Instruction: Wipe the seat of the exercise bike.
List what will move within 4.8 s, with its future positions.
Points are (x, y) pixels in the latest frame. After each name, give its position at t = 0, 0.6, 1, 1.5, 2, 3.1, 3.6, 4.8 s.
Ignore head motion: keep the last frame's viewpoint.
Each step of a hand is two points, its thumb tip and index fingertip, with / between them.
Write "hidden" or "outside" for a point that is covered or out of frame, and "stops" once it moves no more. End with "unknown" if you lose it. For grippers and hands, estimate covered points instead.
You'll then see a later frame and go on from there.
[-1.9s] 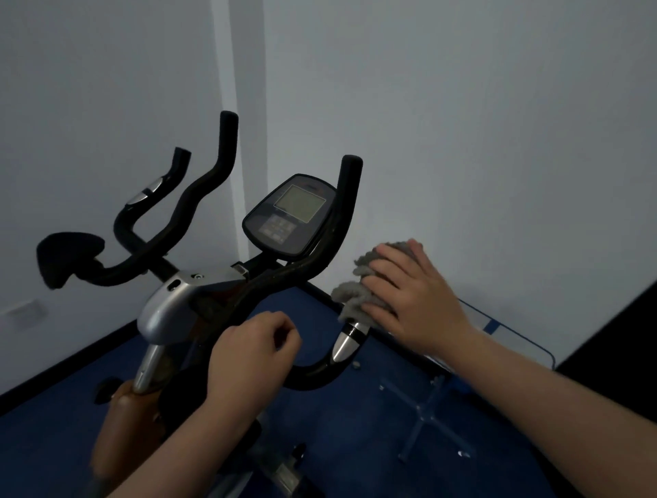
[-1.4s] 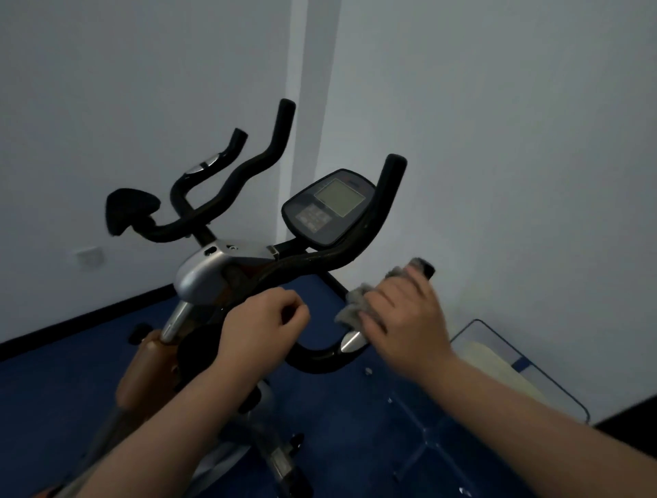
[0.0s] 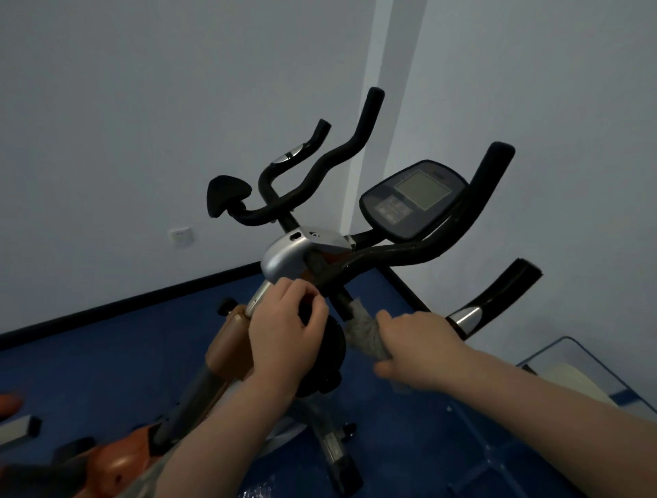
grey cleaning cloth: (365, 333) (353, 308) (354, 307) (424, 321) (488, 291) (490, 271) (421, 327) (354, 319)
left hand: (316, 295)/(319, 300) (319, 297)/(325, 297) (319, 300)/(327, 301) (381, 314)/(385, 313) (385, 298)/(389, 310) (389, 301)/(389, 310) (384, 297)/(384, 307) (304, 296)/(306, 295)
right hand: (368, 359)/(387, 338) (345, 303)/(352, 301) (347, 309)/(368, 313) (426, 329)/(436, 304) (464, 299)/(552, 294) (483, 286)/(481, 274) (431, 324)/(426, 320) (354, 325)/(364, 317)

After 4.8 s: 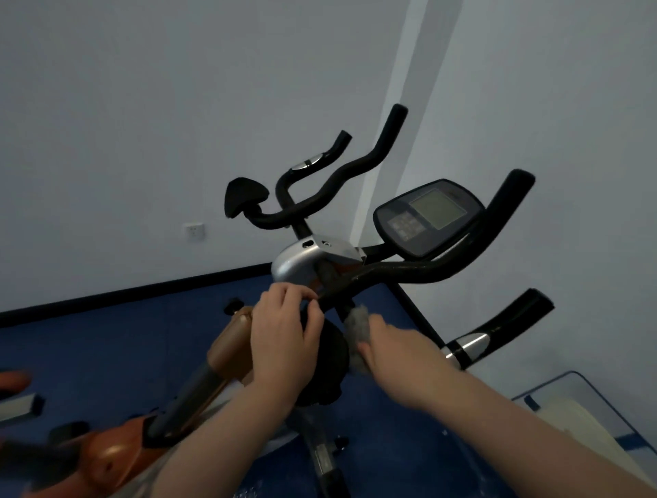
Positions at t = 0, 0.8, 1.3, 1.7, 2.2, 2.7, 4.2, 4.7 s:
grey cleaning cloth: (358, 331) (359, 329) (395, 366) (396, 367) (402, 367) (359, 333) (441, 351) (387, 362)
left hand: (312, 303)/(314, 302) (314, 308)/(323, 304) (369, 311)/(379, 307) (372, 312)/(380, 308) (370, 301)/(378, 298) (330, 302)/(337, 299) (342, 311)/(350, 311) (340, 314)/(348, 313)
right hand: (359, 337)/(369, 329) (352, 342)/(366, 313) (393, 359)/(401, 360) (407, 352)/(411, 353) (406, 361)/(416, 350) (358, 321)/(371, 320) (439, 350)/(447, 332) (382, 361)/(401, 358)

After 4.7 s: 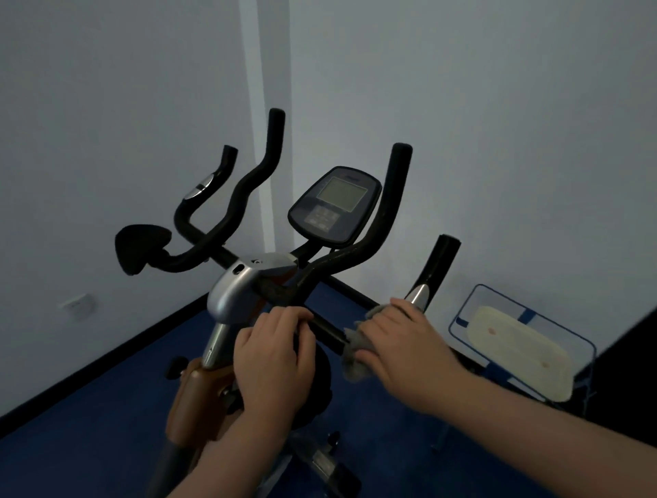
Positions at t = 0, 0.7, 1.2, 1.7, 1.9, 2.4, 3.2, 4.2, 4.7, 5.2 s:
grey cleaning cloth: (359, 346) (308, 313) (321, 327) (389, 309) (406, 286) (422, 255) (401, 285) (356, 351) (322, 329) (310, 318)
left hand: (305, 324)/(310, 319) (297, 320)/(300, 312) (298, 323)/(302, 317) (346, 303)/(348, 294) (345, 305)/(350, 299) (339, 306)/(346, 298) (335, 304)/(341, 298) (325, 299)/(332, 293) (277, 324)/(269, 324) (275, 324)/(273, 324)
right hand: (356, 347)/(369, 337) (305, 327)/(310, 317) (323, 342)/(323, 312) (390, 315)/(390, 286) (406, 285)/(418, 248) (426, 247)/(431, 215) (397, 282)/(405, 251) (357, 332)/(375, 337) (319, 326)/(326, 312) (304, 323)/(317, 316)

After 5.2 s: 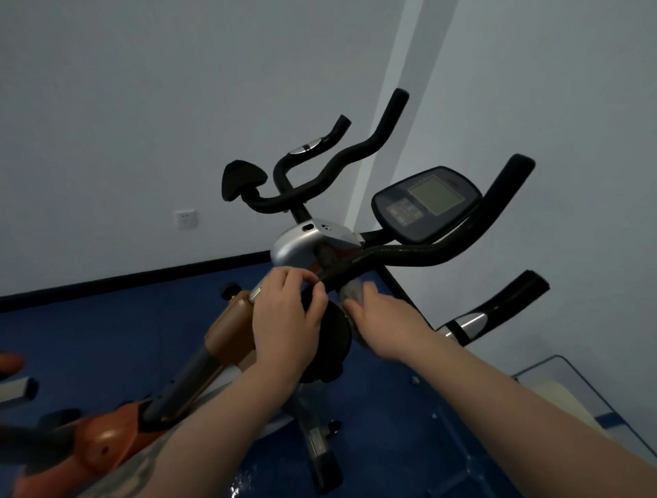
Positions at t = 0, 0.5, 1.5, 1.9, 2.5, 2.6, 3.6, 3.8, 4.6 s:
grey cleaning cloth: (352, 297) (360, 316) (397, 350) (390, 348) (458, 328) (458, 325) (361, 321) (349, 299) (433, 329)
left hand: (317, 285)/(316, 285) (320, 289)/(322, 288) (344, 297)/(355, 292) (361, 297)/(371, 296) (365, 292)/(371, 282) (365, 288)/(369, 282) (324, 278)/(325, 275) (324, 283)/(326, 278) (347, 293)/(349, 285)
right hand: (345, 298)/(360, 298) (354, 316)/(368, 302) (400, 336)/(421, 331) (396, 338)/(410, 337) (464, 315)/(474, 304) (475, 310)/(484, 305) (364, 327)/(353, 308) (351, 312)/(344, 289) (442, 316)/(457, 313)

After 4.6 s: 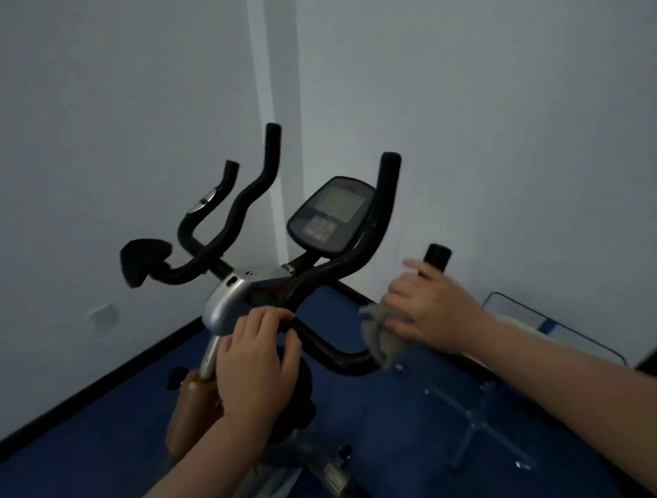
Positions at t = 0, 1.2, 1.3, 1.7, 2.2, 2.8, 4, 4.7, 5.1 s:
grey cleaning cloth: (381, 328) (425, 260) (429, 264) (422, 282) (404, 297) (380, 341) (296, 331) (386, 320) (397, 307)
left hand: (291, 332)/(291, 323) (335, 312)/(338, 318) (335, 313)/(338, 318) (331, 311)/(337, 316) (330, 310)/(337, 315) (299, 334)/(303, 338) (264, 341)/(272, 338) (321, 331)/(324, 321) (318, 328)/(321, 331)
right hand: (383, 314)/(395, 304) (426, 264)/(440, 242) (427, 267)/(450, 245) (419, 286)/(444, 266) (409, 308)/(400, 282) (389, 341)/(385, 321) (295, 339)/(308, 322) (389, 309)/(398, 302) (400, 295)/(402, 289)

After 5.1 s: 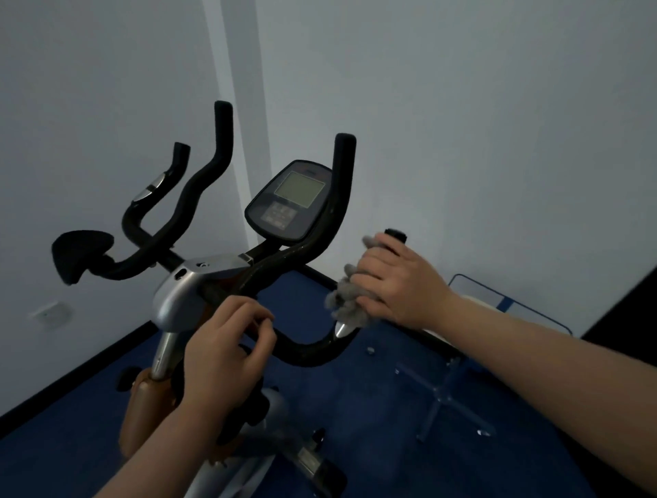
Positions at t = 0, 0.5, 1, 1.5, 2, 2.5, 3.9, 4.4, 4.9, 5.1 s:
grey cleaning cloth: (353, 294) (357, 284) (356, 277) (354, 255) (369, 274) (354, 293) (250, 316) (254, 315) (347, 287) (321, 338)
left hand: (268, 320)/(272, 322) (266, 318)/(269, 326) (266, 317)/(269, 328) (264, 318)/(266, 331) (267, 319)/(270, 335) (269, 323)/(273, 336) (196, 331)/(205, 330) (200, 333)/(209, 331) (201, 334)/(213, 333) (203, 335)/(215, 334)
right hand: (355, 281)/(359, 275) (369, 270)/(369, 265) (370, 264)/(367, 263) (366, 247)/(362, 239) (360, 281)/(398, 252) (349, 301)/(343, 289) (240, 325)/(255, 310) (247, 321)/(261, 308) (349, 300)/(342, 282) (329, 347)/(319, 329)

